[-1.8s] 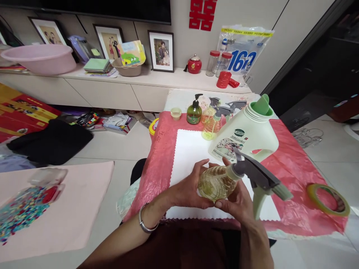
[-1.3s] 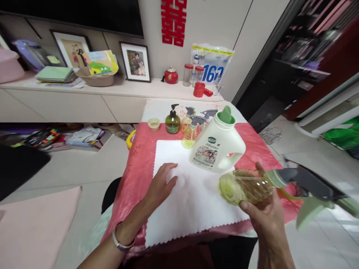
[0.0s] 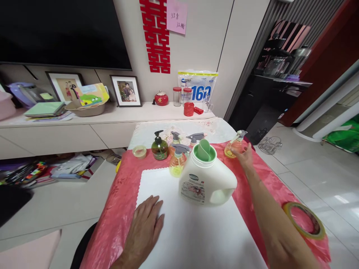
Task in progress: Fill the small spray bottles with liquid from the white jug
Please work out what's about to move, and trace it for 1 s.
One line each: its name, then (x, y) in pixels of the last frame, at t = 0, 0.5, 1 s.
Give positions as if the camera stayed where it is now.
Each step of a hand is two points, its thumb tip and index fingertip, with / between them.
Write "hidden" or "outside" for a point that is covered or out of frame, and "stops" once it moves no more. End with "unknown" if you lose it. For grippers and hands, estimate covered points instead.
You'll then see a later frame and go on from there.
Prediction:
left hand: (160, 214)/(163, 203) (160, 214)/(162, 203) (165, 178)/(162, 165)

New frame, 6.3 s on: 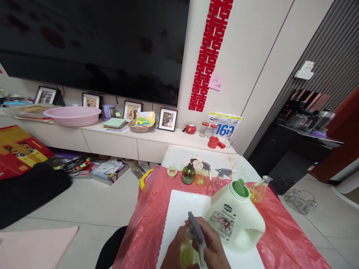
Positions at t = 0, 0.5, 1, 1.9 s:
yellow-green spray bottle body: hidden hidden (192, 253) (201, 264)
grey trigger spray head: (196, 229) (198, 229) (216, 216) (182, 206)
right hand: (192, 240)/(187, 225) (195, 237)/(188, 227) (209, 220)/(203, 207) (182, 205)/(185, 206)

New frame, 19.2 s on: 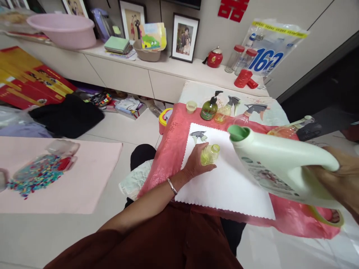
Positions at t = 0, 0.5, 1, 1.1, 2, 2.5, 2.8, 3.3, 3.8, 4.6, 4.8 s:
yellow-green spray bottle body: (209, 155) (207, 152) (205, 153) (205, 153) (196, 160) (196, 160) (199, 161) (207, 163) (205, 164) stops
grey trigger spray head: (199, 135) (199, 135) (199, 135) (199, 135) (199, 135) (202, 135) (247, 136) (258, 136) (219, 151) (214, 154) (212, 155)
white jug with green spout: (283, 166) (278, 147) (256, 139) (257, 139) (266, 138) stops
left hand: (217, 169)/(207, 143) (215, 163)/(203, 143) (211, 158)/(202, 143) (212, 159)/(203, 143) (204, 169)/(195, 149) (204, 169)/(194, 150) (208, 170)/(197, 150) (215, 174)/(204, 152) (214, 173)/(206, 154) (212, 170)/(210, 158) (213, 170)/(210, 155)
right hand: (313, 167)/(312, 161) (285, 154)/(284, 155) (263, 145)/(260, 147) (262, 145)/(259, 146) (209, 146)/(209, 142) (204, 136)/(206, 136) (246, 143)/(240, 137) (255, 145)/(251, 137) (221, 157)/(217, 150) (217, 159)/(212, 151) (215, 159)/(213, 150)

